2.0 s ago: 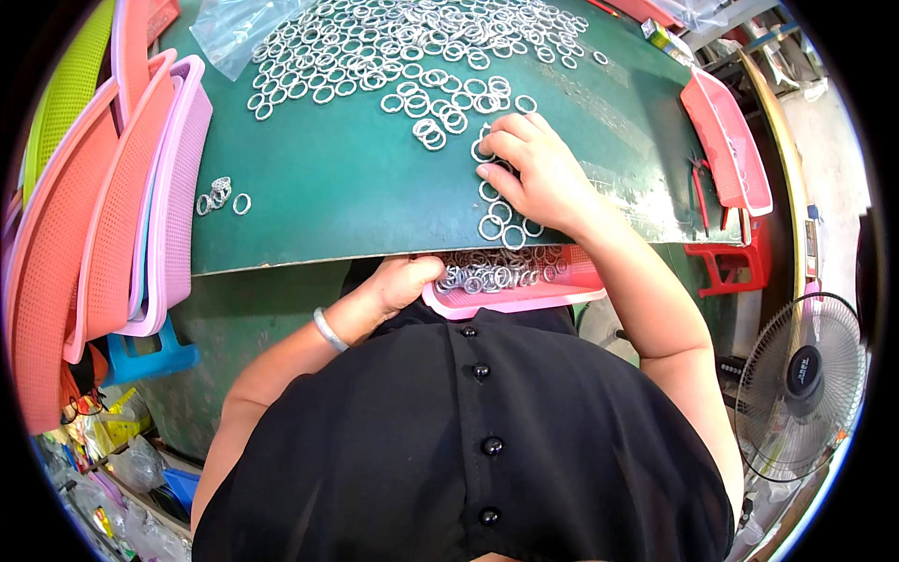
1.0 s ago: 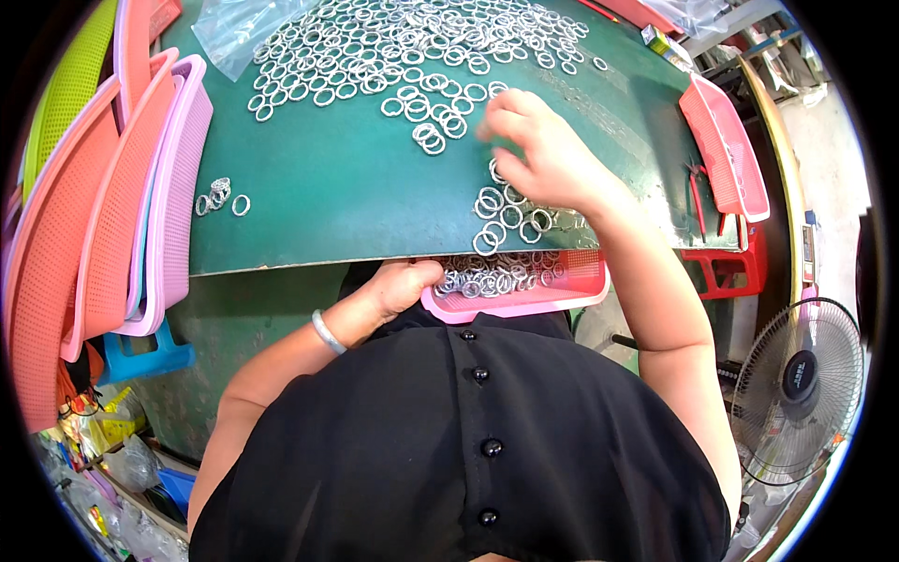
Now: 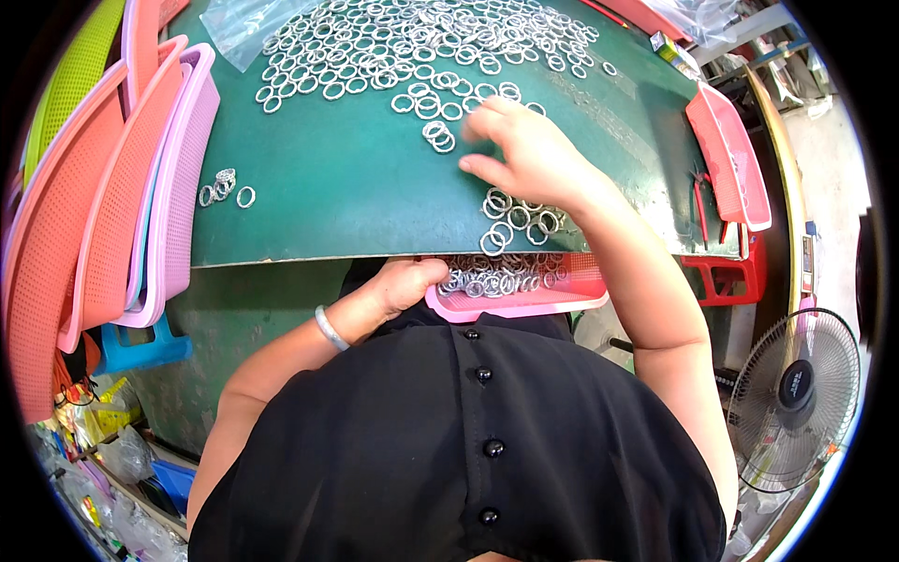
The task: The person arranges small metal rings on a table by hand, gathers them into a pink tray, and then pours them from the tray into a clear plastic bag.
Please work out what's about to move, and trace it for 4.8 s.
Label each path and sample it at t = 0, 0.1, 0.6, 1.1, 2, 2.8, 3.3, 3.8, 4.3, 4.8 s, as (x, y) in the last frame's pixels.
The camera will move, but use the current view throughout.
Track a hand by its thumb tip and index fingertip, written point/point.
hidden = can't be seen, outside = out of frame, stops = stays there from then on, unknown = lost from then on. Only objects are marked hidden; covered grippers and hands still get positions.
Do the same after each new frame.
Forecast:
right hand: (472, 160)/(474, 137) (452, 152)/(448, 126) (479, 190)/(482, 164) (471, 208)/(472, 188) (473, 162)/(466, 131) (493, 144)/(495, 99) (470, 114)/(460, 85) (452, 103)/(444, 77) (454, 114)/(433, 90) (452, 151)/(425, 119)

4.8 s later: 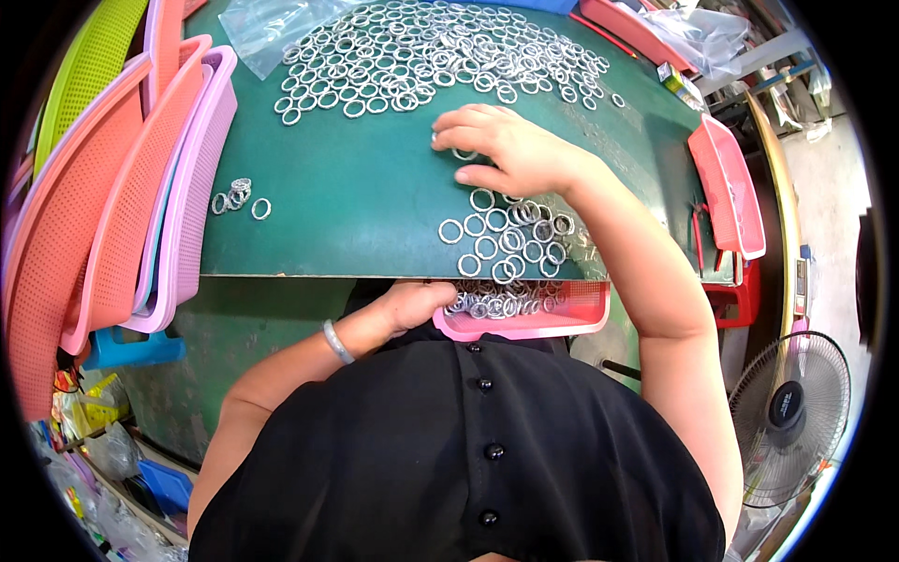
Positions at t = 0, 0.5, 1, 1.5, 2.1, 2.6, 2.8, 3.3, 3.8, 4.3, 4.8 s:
pink plastic tray: (521, 309) (523, 308) (500, 315) (497, 311) (515, 307) stops
first bunch of metal rings: (508, 235) (514, 226) (502, 309) hidden hidden hidden hidden hidden hidden hidden hidden
second bunch of metal rings: hidden hidden hidden (524, 78) (508, 67) (501, 107) (514, 134) (534, 137) stops
left hand: (453, 299)/(473, 274) (451, 297)/(474, 267) (437, 305)/(464, 264) (433, 305)/(455, 259) (442, 297)/(457, 278) (441, 303)/(458, 291) (442, 302)/(462, 286) (436, 303)/(453, 290) (436, 302)/(460, 282) (445, 298)/(468, 273) (439, 301)/(460, 284)
right hand: (467, 177)/(443, 144) (525, 205)/(511, 159) (519, 319)/(500, 279) (503, 326)/(492, 305) (496, 77)/(501, 40) (479, 151)/(468, 106) (507, 204)/(497, 151) (578, 191)/(571, 168) (545, 219)/(542, 194) (495, 228)/(488, 187) (538, 202)/(540, 181)

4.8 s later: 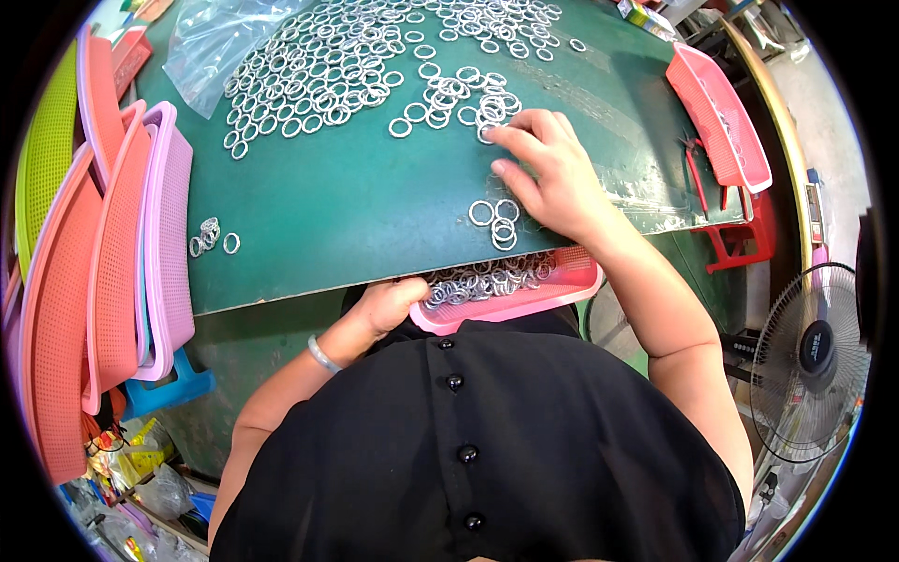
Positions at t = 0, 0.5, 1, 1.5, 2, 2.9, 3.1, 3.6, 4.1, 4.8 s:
right hand: (500, 173)/(497, 150) (510, 188)/(505, 168) (489, 129)/(491, 119) (499, 127)/(499, 123) (515, 180)/(515, 167) (504, 135)/(496, 112) (515, 152)/(502, 131) (536, 129)/(516, 115) (496, 82)/(502, 76) (504, 108)/(493, 88)

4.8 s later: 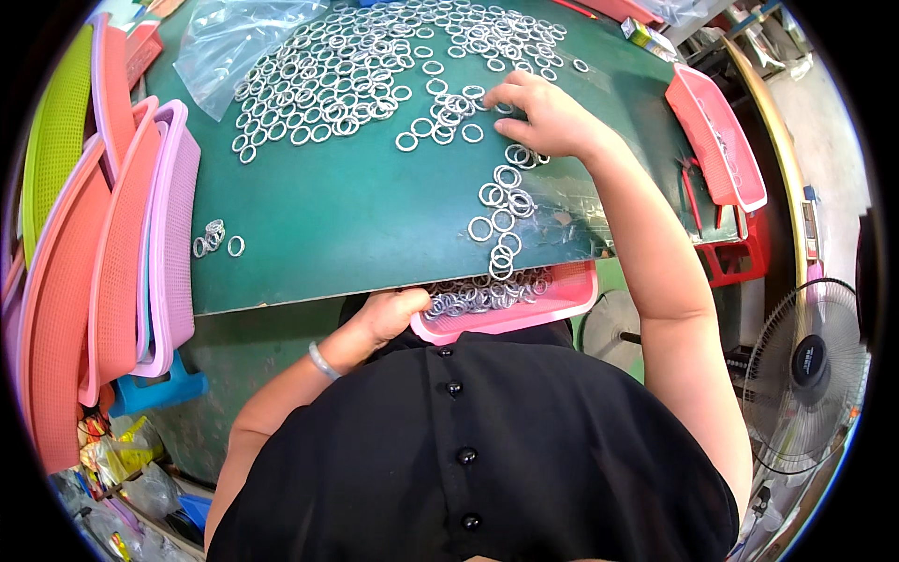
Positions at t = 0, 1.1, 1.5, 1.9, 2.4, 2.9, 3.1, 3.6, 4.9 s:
right hand: (505, 126)/(495, 106) (472, 114)/(457, 93) (518, 130)/(504, 117) (467, 123)/(436, 95) (480, 112)/(457, 89) (482, 119)/(460, 98) (489, 131)/(477, 112) (472, 145)/(461, 127) (433, 76)/(429, 56)

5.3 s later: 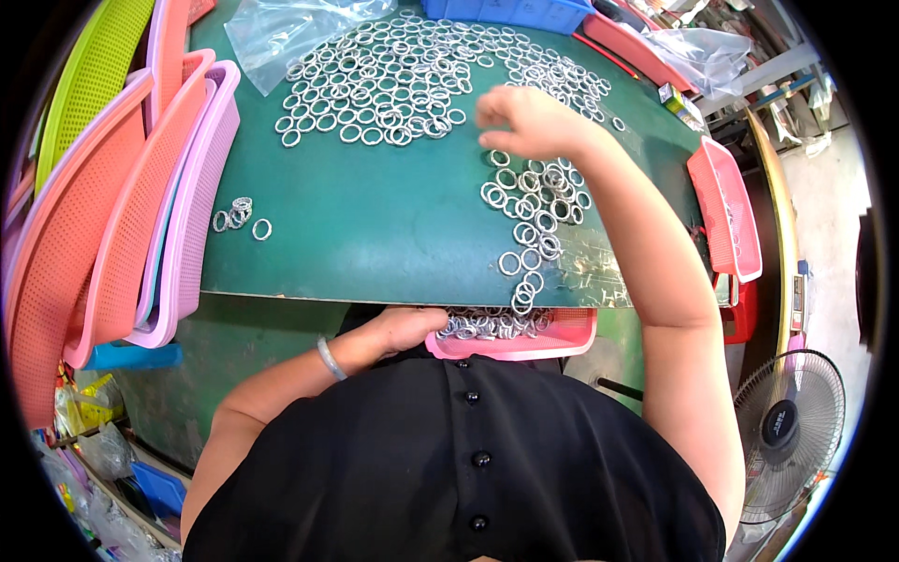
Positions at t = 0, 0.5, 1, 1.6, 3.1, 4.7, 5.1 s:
second bunch of metal rings: (534, 214) (534, 214) (534, 214) (534, 214) (508, 267) hidden hidden
third bunch of metal rings: hidden hidden hidden hidden (564, 88) (564, 88) (546, 90)
left hand: (446, 321)/(461, 313) (445, 320)/(458, 313) (446, 321)/(459, 313) (443, 323)/(457, 311) (442, 321)/(461, 292) (432, 319)/(446, 308) (430, 327)/(431, 329)
right hand: (487, 146)/(482, 127) (458, 134)/(460, 120) (462, 149)/(451, 135) (448, 149)/(438, 132) (491, 283)/(469, 242) (574, 152)/(584, 115) (529, 90)/(531, 64)

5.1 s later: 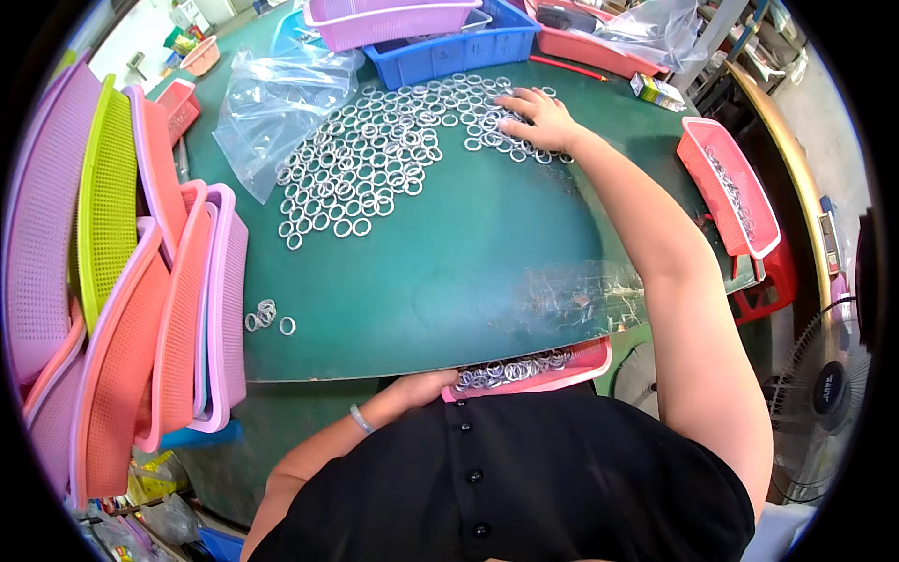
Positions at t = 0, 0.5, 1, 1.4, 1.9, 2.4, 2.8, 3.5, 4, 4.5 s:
third bunch of metal rings: (514, 126) (477, 223) (503, 235) stops
left hand: (458, 380)/(459, 381) (461, 376)/(475, 366) (458, 376)/(477, 359) (457, 374)/(473, 362) (454, 378)/(477, 350) (457, 372)/(478, 354) stops
right hand: (500, 131)/(496, 103) (478, 272)/(447, 220) (550, 286)/(541, 263) (549, 290)/(549, 281) (535, 328)/(536, 290) (527, 332)/(536, 304) (518, 340)/(514, 311) (532, 306)/(527, 280) (538, 275)/(538, 256) (544, 238)/(543, 220)

